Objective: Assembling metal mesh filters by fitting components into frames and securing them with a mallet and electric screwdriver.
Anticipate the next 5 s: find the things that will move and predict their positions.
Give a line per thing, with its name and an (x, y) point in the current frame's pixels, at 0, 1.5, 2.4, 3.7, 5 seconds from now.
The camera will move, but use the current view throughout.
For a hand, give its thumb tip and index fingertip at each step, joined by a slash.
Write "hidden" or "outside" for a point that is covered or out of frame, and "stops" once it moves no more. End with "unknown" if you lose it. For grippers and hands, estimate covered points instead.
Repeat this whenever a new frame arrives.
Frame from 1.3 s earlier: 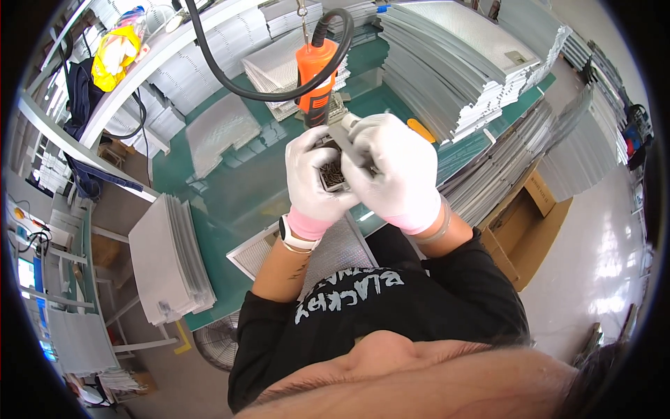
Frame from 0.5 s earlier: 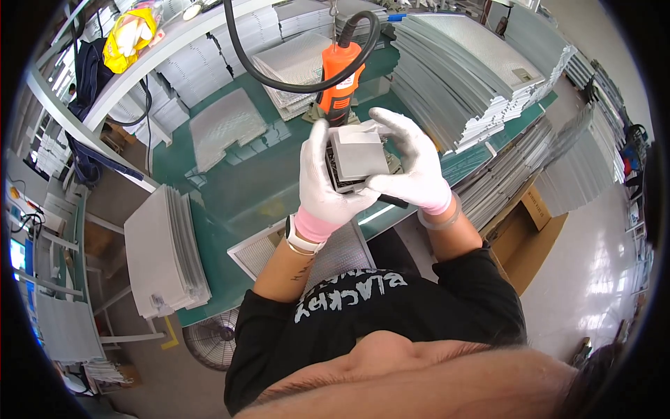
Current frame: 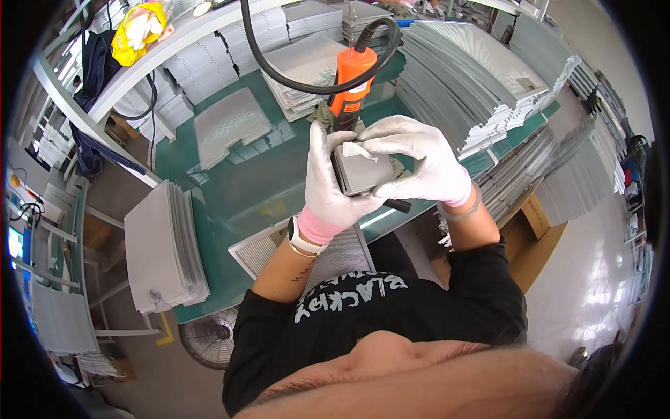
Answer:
orange electric screwdriver with gray screw feeder: (347, 128) (359, 74) (350, 60) (326, 105) (301, 101)
gray square feeder lid: (365, 168) hidden hidden (275, 104) (241, 108)
small gray-handled screwdriver: hidden (419, 157) (419, 157) hidden (412, 140)
left hand: (386, 191)/(314, 122) (301, 46)/outside (327, 7)/outside (310, 115)/(253, 77) (266, 112)/(219, 82)
right hand: (379, 196)/(367, 144) outside outside (339, 69)/(338, 30) (417, 140)/(419, 136)

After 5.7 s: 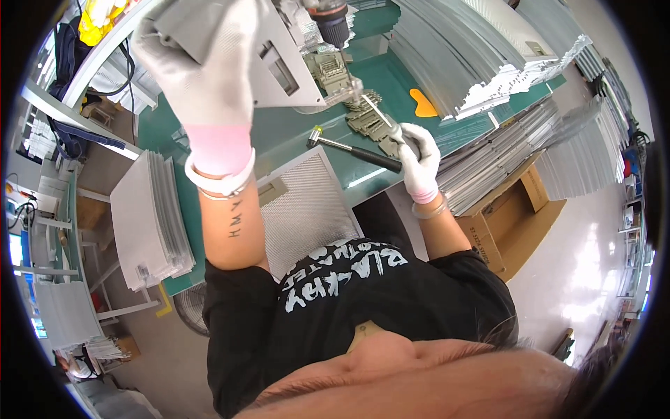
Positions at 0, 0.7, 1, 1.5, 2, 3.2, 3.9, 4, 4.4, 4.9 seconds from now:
orange electric screwdriver with gray screw feeder: (283, 37) (282, 4) (285, 4) (277, 6) (290, 12) (301, 1) (292, 1) (290, 1) (284, 1) (290, 2)
gray square feeder lid: (194, 23) outside outside (123, 4) outside outside outside outside outside outside
small gray-handled screwdriver: (396, 133) (397, 151) (400, 140) (397, 148) (393, 128) (359, 142) (362, 142) (361, 147) (347, 149) (363, 143)
left hand: (234, 35)/(185, 11) outside outside (201, 15)/outside outside outside (196, 15)/outside (195, 17)/outside (185, 6)/outside (196, 8)/outside
right hand: (396, 146)/(398, 127) (396, 170)/(404, 150) (402, 159)/(406, 139) (394, 157)/(407, 140) (396, 141)/(400, 119) (368, 125)/(346, 131) (362, 134)/(347, 135) (363, 134)/(347, 135) (354, 153)/(342, 150) (366, 134)/(349, 137)

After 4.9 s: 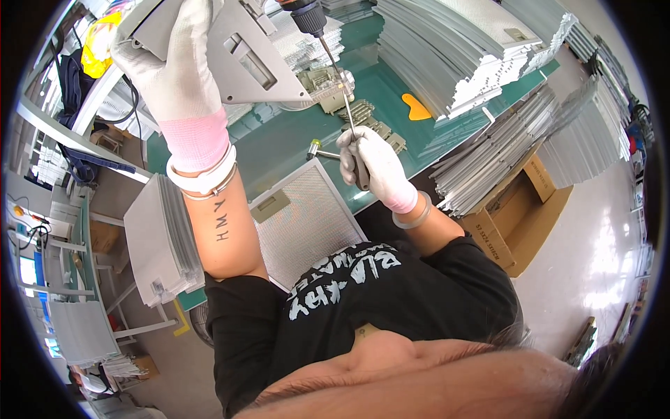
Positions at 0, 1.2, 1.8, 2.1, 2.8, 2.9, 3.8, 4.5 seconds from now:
orange electric screwdriver with gray screw feeder: (267, 27) hidden hidden (274, 99) (260, 61) (261, 60) (264, 72) (288, 87)
gray square feeder lid: (155, 27) hidden hidden hidden (199, 81) (198, 79) (209, 82) (242, 125)
small gray-handled screwdriver: (356, 150) (327, 50) (340, 66) (344, 73) (373, 118) (373, 118) hidden hidden
right hand: (356, 140)/(341, 145) (317, 60)/(307, 44) (313, 62)/(305, 57) (329, 58)/(319, 51) outside outside (265, 15)/outside (295, 57)/(284, 27)

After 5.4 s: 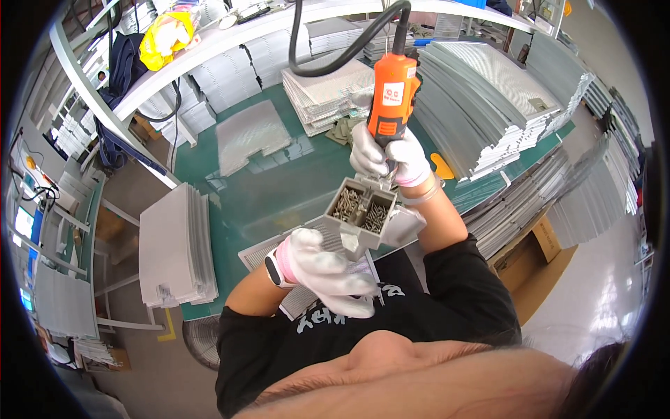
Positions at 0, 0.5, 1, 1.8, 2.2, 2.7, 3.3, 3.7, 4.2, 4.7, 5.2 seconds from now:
orange electric screwdriver with gray screw feeder: (379, 162) (381, 182) (386, 177) (373, 176) (372, 174) (371, 173) (385, 175) (388, 181) (388, 176) (383, 178) (388, 189)
gray square feeder lid: (404, 225) (415, 228) (425, 230) (422, 225) (419, 223) (416, 223) (412, 222) (411, 225) (410, 227) (409, 233) (408, 240)
left hand: (366, 279)/(376, 301) (394, 258)/(388, 210) (409, 242)/(393, 199) (403, 230)/(388, 198) (405, 230)/(389, 198) (405, 226)/(388, 194) (393, 239)/(381, 204) (392, 258)/(380, 214) (406, 255)/(363, 196) (389, 233)/(339, 190) (392, 238)/(356, 209)
right hand: (397, 151)/(369, 134) (392, 172)/(346, 134) (402, 248)/(405, 212) (404, 234)/(405, 210) (406, 231)/(401, 205) (408, 231)/(401, 201) (410, 200)/(407, 143) (381, 176)/(372, 148) (375, 168)/(374, 137) (369, 179)/(374, 152) (373, 191)/(372, 155)

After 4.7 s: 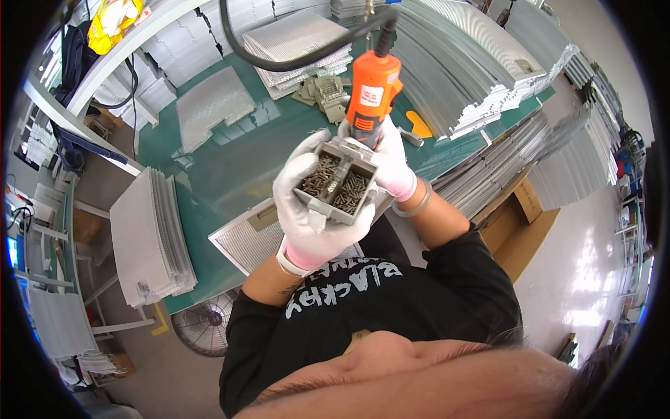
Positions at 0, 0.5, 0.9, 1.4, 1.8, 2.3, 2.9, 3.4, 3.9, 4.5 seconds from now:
orange electric screwdriver with gray screw feeder: (359, 141) (365, 153) (365, 145) (357, 73) (415, 66) (362, 83) (338, 129) (346, 136) (352, 122) (352, 123)
gray square feeder lid: (392, 202) (392, 209) (393, 198) (393, 104) (493, 42) hidden hidden (411, 197) (401, 199) (395, 200)
left hand: (370, 202)/(308, 159) (373, 208)/(331, 180) (370, 205)/(327, 173) (366, 53)/outside (422, 20)/outside (372, 163)/(357, 126) (375, 202)/(352, 160) (387, 197)/(369, 166) (385, 201)/(346, 136) (379, 212)/(351, 146)
right hand: (342, 143)/(346, 112) (347, 155)/(344, 115) (351, 133)/(353, 100) outside outside (357, 64)/(337, 41) (383, 168)/(383, 146) (379, 176)/(388, 200) (370, 168)/(371, 191) (371, 181)/(376, 201)

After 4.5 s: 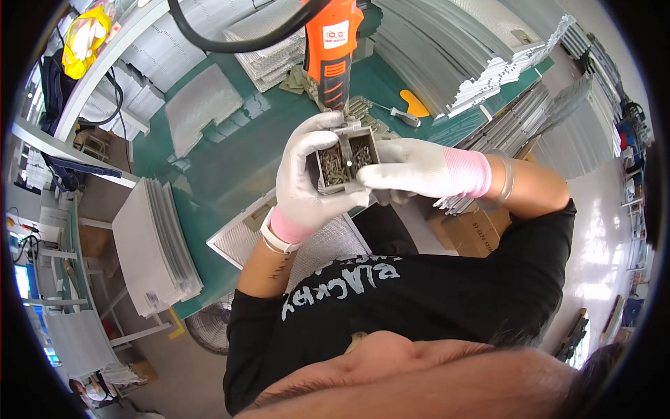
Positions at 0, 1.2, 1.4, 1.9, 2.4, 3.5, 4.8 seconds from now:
orange electric screwdriver with gray screw feeder: (336, 113) (315, 122) (317, 124) (314, 121) (314, 124) (311, 121) (306, 103)
gray square feeder lid: (389, 194) (387, 172) (394, 169) (393, 144) (348, 110) (367, 160) (330, 161)
left hand: (374, 206)/(336, 138) (338, 213)/(302, 153) (340, 214)/(305, 156) (344, 207)/(307, 153) (334, 216)/(296, 153) (328, 213)/(292, 153) (347, 196)/(258, 109)
right hand: (360, 177)/(370, 194) (379, 209)/(404, 142) (390, 216)/(409, 138) (396, 186)/(390, 86) (347, 133)/(331, 64) (376, 194)/(325, 76) (352, 182)/(309, 136)

